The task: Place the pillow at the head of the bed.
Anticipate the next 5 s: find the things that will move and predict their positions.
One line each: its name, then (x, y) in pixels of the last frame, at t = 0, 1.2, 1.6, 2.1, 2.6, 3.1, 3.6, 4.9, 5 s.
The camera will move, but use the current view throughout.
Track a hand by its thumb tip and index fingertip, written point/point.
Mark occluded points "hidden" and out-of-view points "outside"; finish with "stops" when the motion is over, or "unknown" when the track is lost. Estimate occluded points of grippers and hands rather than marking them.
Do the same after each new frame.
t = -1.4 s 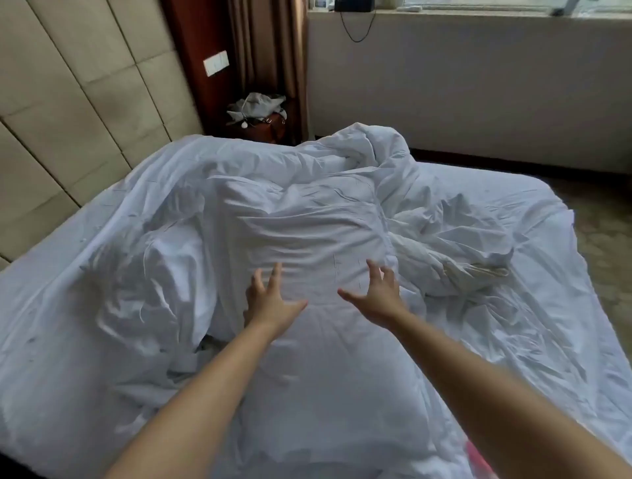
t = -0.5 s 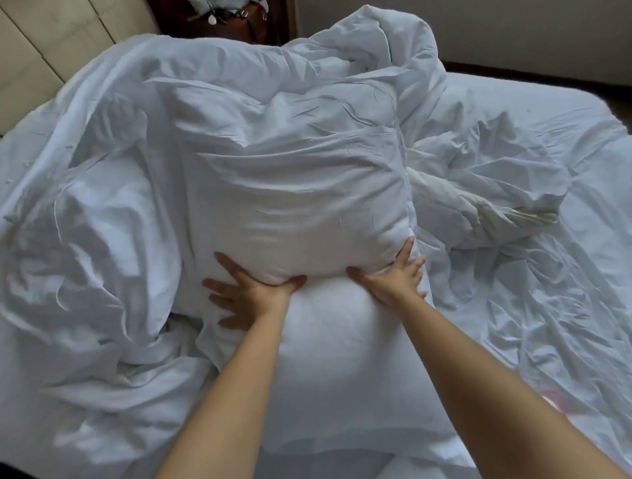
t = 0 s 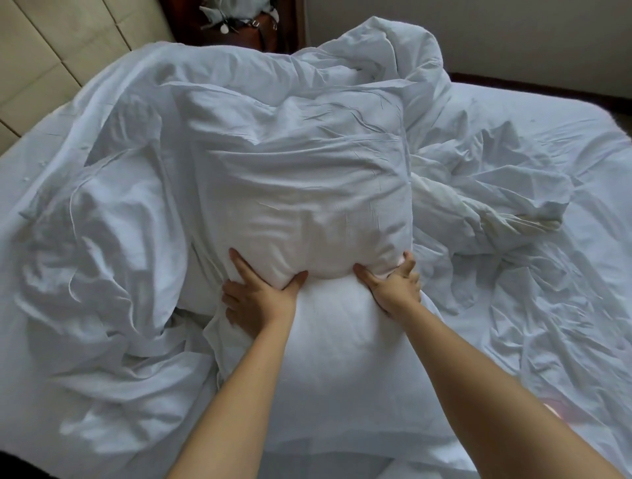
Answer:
white pillow: (321, 267) (555, 326) outside outside outside (631, 320) outside stops
pink lint roller: (555, 408) (555, 408) (555, 408) (555, 408) (555, 408) (555, 408) (555, 408) outside outside
left hand: (306, 270)/(228, 252) (562, 187)/(417, 127) outside outside outside outside (586, 417)/(609, 370) outside/(456, 451) outside/(456, 456)
right hand: (355, 264)/(405, 252) outside outside outside outside outside outside outside outside

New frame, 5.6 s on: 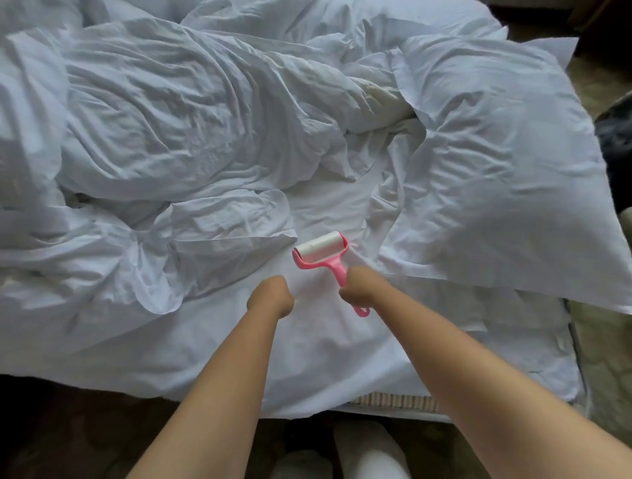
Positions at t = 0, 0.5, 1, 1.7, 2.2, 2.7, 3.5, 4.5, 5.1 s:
pink lint roller: (329, 261) (300, 255) (304, 260) stops
white bed sheet: (311, 316) (252, 293) (264, 308) (294, 317) (318, 326) (324, 332) (386, 355) (444, 427) (495, 431)
left hand: (276, 295)/(280, 295) (279, 315)/(284, 311) (300, 356)/(300, 360) (362, 377)/(357, 364) (389, 340)/(382, 301) (389, 352)/(383, 312) (423, 399)/(418, 379) (533, 437)/(495, 413) (581, 434)/(613, 447)
right hand: (354, 292)/(352, 300) (319, 280)/(324, 283) (326, 295)/(332, 295) (401, 327)/(394, 313) (422, 317)/(426, 292) (428, 318)/(414, 302) (497, 351)/(504, 351) outside (618, 474)/(588, 443)

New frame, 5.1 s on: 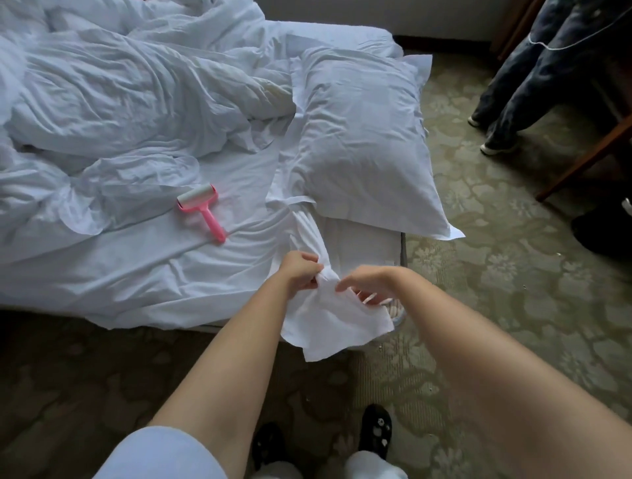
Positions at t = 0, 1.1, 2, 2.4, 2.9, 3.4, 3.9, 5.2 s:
white bed sheet: (242, 252) (263, 253) (274, 272) (324, 289) (293, 297) (272, 284) (277, 296) (299, 303)
left hand: (319, 272)/(321, 268) (357, 310)/(343, 257) (369, 332)/(379, 328) (390, 382)/(401, 380) (375, 343)/(378, 322) (319, 291)/(309, 283) (323, 306)/(321, 306) (360, 321)/(350, 298)
right hand: (332, 291)/(341, 291) (368, 265)/(381, 267) (416, 291)/(417, 282) (459, 327)/(468, 322) (376, 300)/(365, 276) (346, 289)/(336, 263) (350, 284)/(351, 284) (370, 291)/(374, 289)

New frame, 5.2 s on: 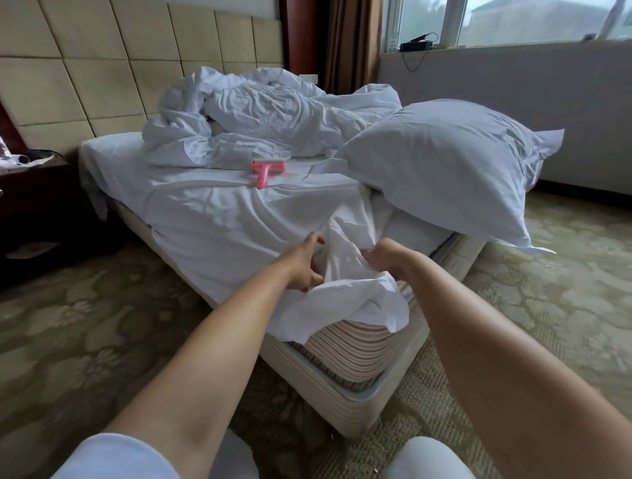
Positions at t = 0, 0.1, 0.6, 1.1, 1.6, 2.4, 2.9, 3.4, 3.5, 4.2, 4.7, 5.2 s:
white bed sheet: (267, 217) (271, 217) (283, 216) (292, 218) (295, 212) (296, 217) (297, 218) (301, 220) (299, 219) (303, 223) (304, 225) (302, 228)
left hand: (321, 279)/(324, 245) (328, 278)/(331, 259) (363, 280)/(355, 256) (349, 256)/(352, 253) (353, 259)/(353, 252) (349, 257)/(348, 264) (351, 254)/(351, 265) (355, 252)/(350, 264) (355, 255)/(350, 261) (358, 262)/(348, 270) (357, 281)/(344, 281) (352, 284)/(351, 289)
right hand: (356, 252)/(365, 263) (363, 244)/(370, 258) (409, 265)/(409, 272) (411, 235)/(425, 250) (425, 228)/(433, 244) (393, 252)/(399, 265) (452, 295)/(454, 300) (396, 249)/(398, 235) (383, 262)/(384, 244) (381, 258)/(381, 254) (400, 259)/(396, 258) (401, 312)/(403, 281)

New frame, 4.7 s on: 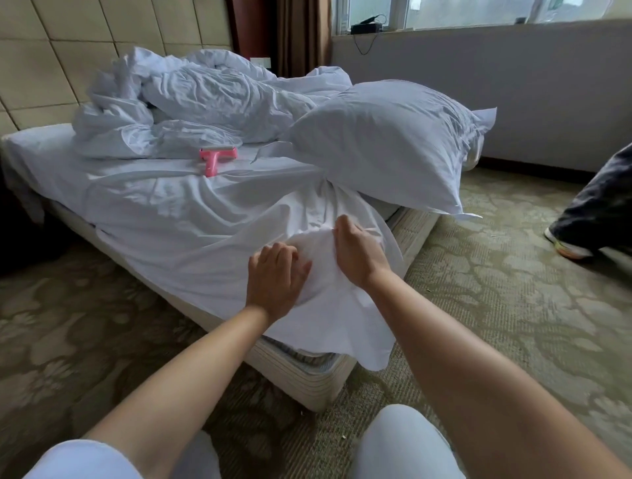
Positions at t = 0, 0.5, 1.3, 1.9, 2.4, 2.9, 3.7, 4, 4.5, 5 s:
white bed sheet: (247, 207) (245, 212) (248, 211) (249, 213) (251, 211) (251, 219) (251, 225) (251, 218) (253, 224) (254, 225)
left hand: (304, 259)/(292, 261) (299, 262)/(298, 267) (286, 251)/(280, 259) (301, 273)/(281, 272) (285, 249)/(275, 257) (291, 285)/(287, 298) (292, 310)/(284, 315) (292, 288)/(275, 306) (303, 317)/(300, 326) (318, 319)/(295, 322)
right hand: (344, 234)/(340, 234) (351, 286)/(350, 256) (301, 273)/(304, 241) (326, 244)/(323, 248) (304, 235)/(315, 251) (316, 260)/(324, 274) (331, 274)/(346, 296) (332, 264)/(350, 294) (332, 300)/(344, 309) (332, 322)/(342, 331)

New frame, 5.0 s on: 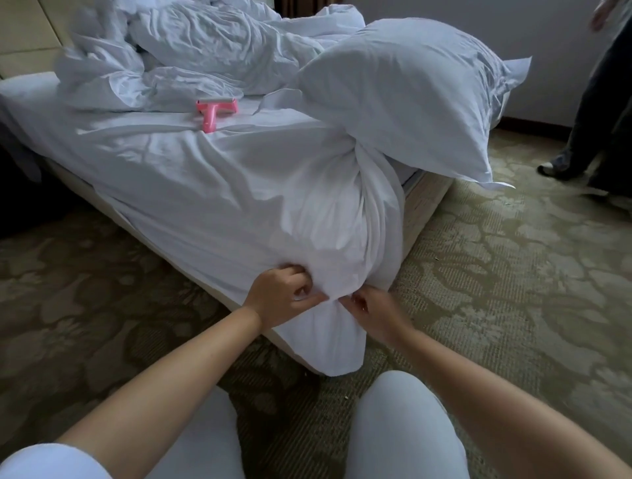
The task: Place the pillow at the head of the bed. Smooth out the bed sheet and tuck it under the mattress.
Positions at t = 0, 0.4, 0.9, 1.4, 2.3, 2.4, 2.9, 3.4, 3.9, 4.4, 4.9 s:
white pillow: (403, 94) (403, 94) (403, 94) (403, 94) (403, 94) (403, 94) (403, 94) (403, 94) (403, 94) (403, 94) (412, 85)
white bed sheet: (257, 188) (257, 186) (259, 184) (259, 186) (253, 180) (255, 177) (257, 191) (225, 191) stops
left hand: (326, 289)/(301, 292) (343, 269)/(326, 246) (352, 267)/(351, 231) (357, 269)/(347, 222) (300, 202)/(291, 183) (291, 197)/(291, 181) (283, 175)/(292, 164) (325, 4)/outside (381, 48)/(376, 44) (410, 35)/(394, 28) (400, 53)/(359, 36)
right hand: (339, 292)/(349, 302) (351, 302)/(359, 307) (376, 284)/(376, 296) (414, 242)/(409, 253) (362, 188)/(359, 183) (356, 182)/(356, 184) (355, 156)/(357, 160) (419, 31)/(417, 47) (427, 59)/(433, 55) (439, 46)/(462, 50) (438, 62)/(474, 72)

